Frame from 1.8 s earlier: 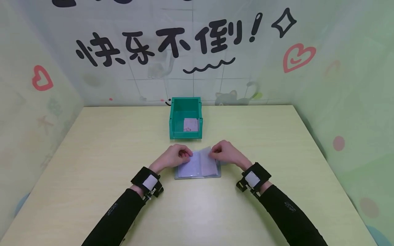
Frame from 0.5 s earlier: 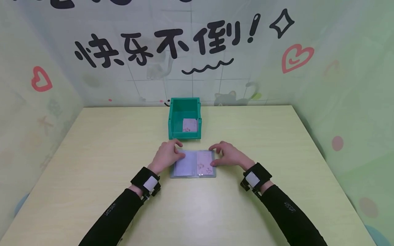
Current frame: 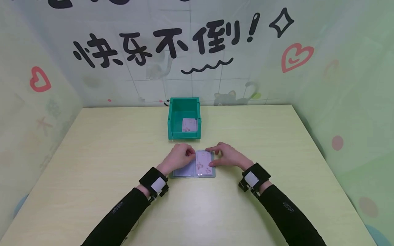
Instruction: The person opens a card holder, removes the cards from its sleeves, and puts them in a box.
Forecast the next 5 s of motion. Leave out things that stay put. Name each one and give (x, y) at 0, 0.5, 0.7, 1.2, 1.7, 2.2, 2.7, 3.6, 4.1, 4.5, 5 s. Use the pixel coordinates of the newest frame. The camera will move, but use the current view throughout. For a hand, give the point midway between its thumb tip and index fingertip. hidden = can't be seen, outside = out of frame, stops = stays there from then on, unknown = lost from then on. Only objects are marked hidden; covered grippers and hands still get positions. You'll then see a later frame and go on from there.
pink patterned card: (204, 163) (204, 163) (204, 163) (204, 164) (204, 163) (204, 163) (204, 163) (197, 163) (192, 162) (185, 155) (188, 135)
left hand: (192, 154) (195, 153) (195, 154) (193, 156) (194, 157) (195, 156) (194, 156) (188, 156) (185, 153) (181, 145) (181, 128)

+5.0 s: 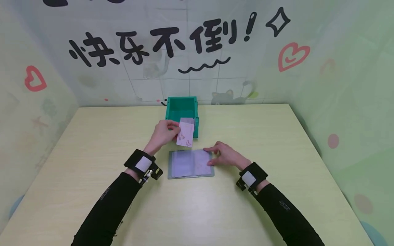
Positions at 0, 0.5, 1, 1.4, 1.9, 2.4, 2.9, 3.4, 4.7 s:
pink patterned card: (185, 135) (184, 123) (186, 121) (188, 124) stops
left hand: (178, 128) (177, 119) (182, 121) (184, 128) (186, 131) (190, 151) (192, 157) stops

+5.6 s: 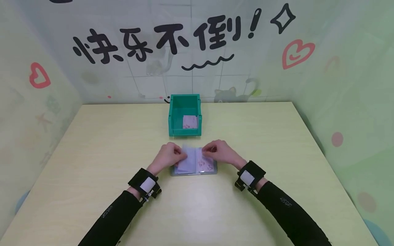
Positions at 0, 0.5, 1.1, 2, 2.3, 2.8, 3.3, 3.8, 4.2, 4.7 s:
pink patterned card: (206, 161) (206, 161) (206, 161) (204, 160) (203, 160) (203, 161) (201, 160) (198, 160) (188, 158) (185, 143)
left hand: (184, 156) (190, 152) (195, 153) (194, 152) (194, 153) (194, 154) (191, 154) (190, 154) (184, 150) (180, 135)

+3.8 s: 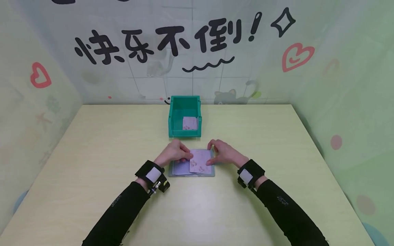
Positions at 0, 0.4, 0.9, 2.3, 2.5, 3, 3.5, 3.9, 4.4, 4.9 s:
pink patterned card: (198, 161) (188, 159) (185, 144) (191, 121) stops
left hand: (190, 155) (184, 151) (180, 136) (186, 119) (188, 122) (190, 126) (192, 146) (187, 154) (185, 152) (182, 151)
right hand: (204, 155) (205, 156) (205, 155) (204, 155) (205, 155) (205, 156) (205, 155) (205, 154) (199, 151) (190, 153)

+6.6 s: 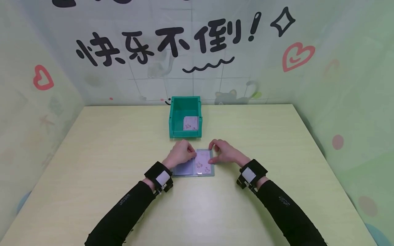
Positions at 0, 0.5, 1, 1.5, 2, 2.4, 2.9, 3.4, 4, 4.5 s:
pink patterned card: (204, 163) (203, 162) (203, 162) (202, 162) (201, 162) (198, 162) (189, 160) (185, 144) (187, 124) (191, 121)
left hand: (193, 153) (193, 153) (194, 154) (194, 154) (194, 153) (193, 155) (186, 153) (180, 138) (182, 122) (187, 124)

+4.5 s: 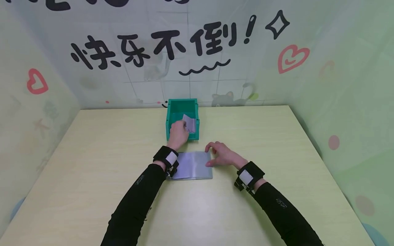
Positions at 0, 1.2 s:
left hand: (184, 127) (189, 158)

